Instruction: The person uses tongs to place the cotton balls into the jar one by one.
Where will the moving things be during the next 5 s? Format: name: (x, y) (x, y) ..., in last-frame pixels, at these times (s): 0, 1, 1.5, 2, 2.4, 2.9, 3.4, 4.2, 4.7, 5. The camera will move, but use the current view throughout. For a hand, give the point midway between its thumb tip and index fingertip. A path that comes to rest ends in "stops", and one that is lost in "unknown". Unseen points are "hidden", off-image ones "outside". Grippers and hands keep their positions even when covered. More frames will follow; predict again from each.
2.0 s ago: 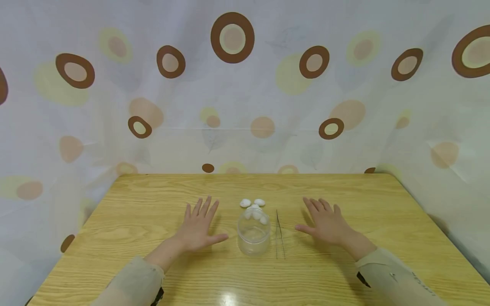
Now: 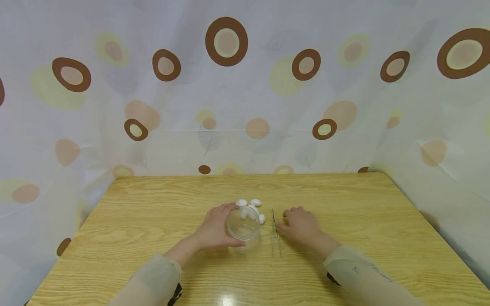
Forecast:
clear plastic jar: (243, 227) (242, 227) (241, 227) (240, 227) (241, 227) (234, 224) stops
metal tongs: (276, 232) (275, 232) (275, 233) (280, 222) (285, 213) (288, 209) (288, 208) (281, 208) (283, 208) (289, 206)
right hand: (285, 221) (278, 224) (279, 226) (282, 214) (290, 205) (293, 201) (290, 202) (283, 201) (285, 200) (291, 199)

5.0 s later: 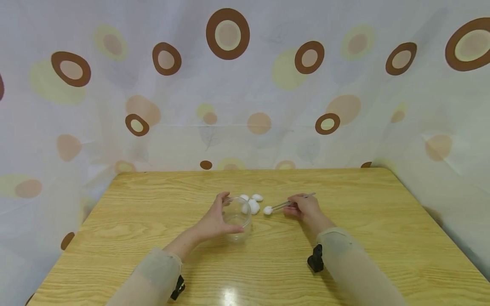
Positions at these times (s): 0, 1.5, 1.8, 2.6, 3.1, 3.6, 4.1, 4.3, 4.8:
metal tongs: (291, 202) (274, 183) (272, 184) (280, 185) (286, 187) (283, 189) (277, 189) (276, 189) (280, 186)
white cotton ball: (268, 211) (247, 193) (244, 196) (242, 215) (238, 214) stops
right hand: (293, 195) (276, 178) (273, 178) (282, 178) (287, 180) (286, 182) (280, 183) (279, 183) (284, 181)

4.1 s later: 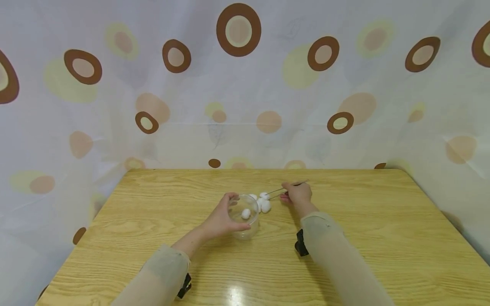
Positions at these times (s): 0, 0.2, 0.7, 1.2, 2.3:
clear plastic jar: (243, 216) (243, 216) (244, 216) (245, 217) (255, 217)
metal tongs: (286, 189) (285, 189) (289, 187) (298, 186) (308, 176)
white cotton ball: (246, 213) (246, 214) (246, 214) (248, 216) (257, 216)
white cotton ball: (264, 196) (264, 196) (265, 192) (273, 189) (279, 178)
left hand: (250, 207) (250, 207) (251, 207) (253, 208) (262, 209)
right hand: (290, 183) (289, 183) (294, 181) (302, 180) (311, 170)

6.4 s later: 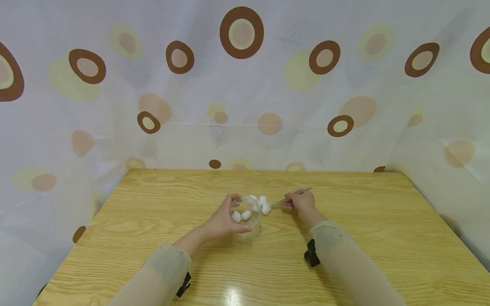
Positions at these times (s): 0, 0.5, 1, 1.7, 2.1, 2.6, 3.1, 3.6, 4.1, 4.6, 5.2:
clear plastic jar: (245, 218) (246, 218) (245, 218) (258, 221) (260, 221) (260, 221) (260, 221) (260, 222) (251, 222) (250, 220) (248, 217)
metal tongs: (289, 198) (294, 198) (300, 192) (302, 187) (298, 186) (289, 189) (288, 191) (293, 189) (295, 191) (292, 193) (287, 194)
white cotton ball: (246, 215) (246, 215) (246, 216) (259, 219) (261, 219) (261, 219) (261, 218) (262, 221) (252, 220) (252, 218) (251, 216)
white cotton ball: (236, 217) (236, 217) (236, 217) (250, 220) (252, 219) (252, 219) (251, 219) (251, 220) (242, 220) (241, 218) (240, 216)
white cotton ball: (266, 209) (270, 207) (275, 199) (275, 193) (271, 193) (261, 200) (257, 211) (260, 239) (251, 238) (250, 236) (249, 233)
left hand: (251, 208) (251, 208) (252, 208) (265, 211) (267, 211) (267, 211) (268, 211) (266, 212) (257, 213) unknown
right hand: (291, 193) (296, 191) (300, 186) (302, 181) (299, 180) (292, 184) (290, 185) (294, 183) (297, 185) (294, 187) (289, 189)

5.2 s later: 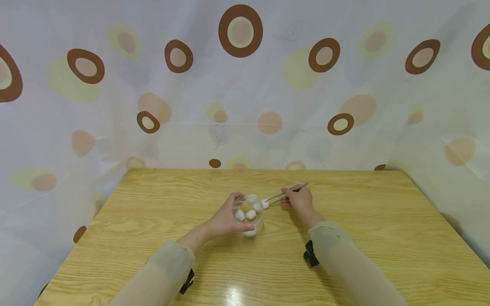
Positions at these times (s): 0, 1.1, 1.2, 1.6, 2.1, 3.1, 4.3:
metal tongs: (287, 193) (294, 194) (295, 194) (300, 194) (304, 193) (284, 196) (283, 197)
white cotton ball: (250, 232) (249, 233) (249, 233) (251, 236) (255, 239) stops
white cotton ball: (265, 204) (270, 204) (270, 204) (276, 202) (278, 200) (257, 209) (254, 231)
right hand: (289, 188) (297, 189) (297, 189) (302, 188) (307, 187) (287, 190) (286, 191)

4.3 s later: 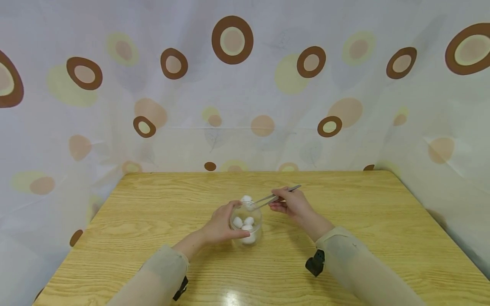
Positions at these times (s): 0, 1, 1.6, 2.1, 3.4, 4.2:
clear plastic jar: (246, 224) (234, 219) (234, 219) (234, 218) (236, 218) (239, 219)
metal tongs: (276, 196) (275, 194) (270, 195) (272, 197) (291, 196) (290, 191)
white cotton ball: (249, 221) (237, 217) (237, 216) (237, 216) (238, 216) (241, 216)
white cotton ball: (237, 222) (226, 218) (226, 218) (226, 218) (228, 218) (230, 217)
white cotton ball: (249, 240) (237, 234) (237, 234) (237, 234) (239, 233) (241, 233)
white cotton ball: (247, 229) (236, 224) (236, 224) (235, 223) (238, 223) (240, 223)
white cotton ball: (250, 207) (250, 207) (250, 206) (252, 208) (266, 207) (263, 200)
left hand: (252, 215) (240, 212) unknown
right hand: (278, 190) (277, 189) (273, 190) (276, 192) (294, 191) (292, 185)

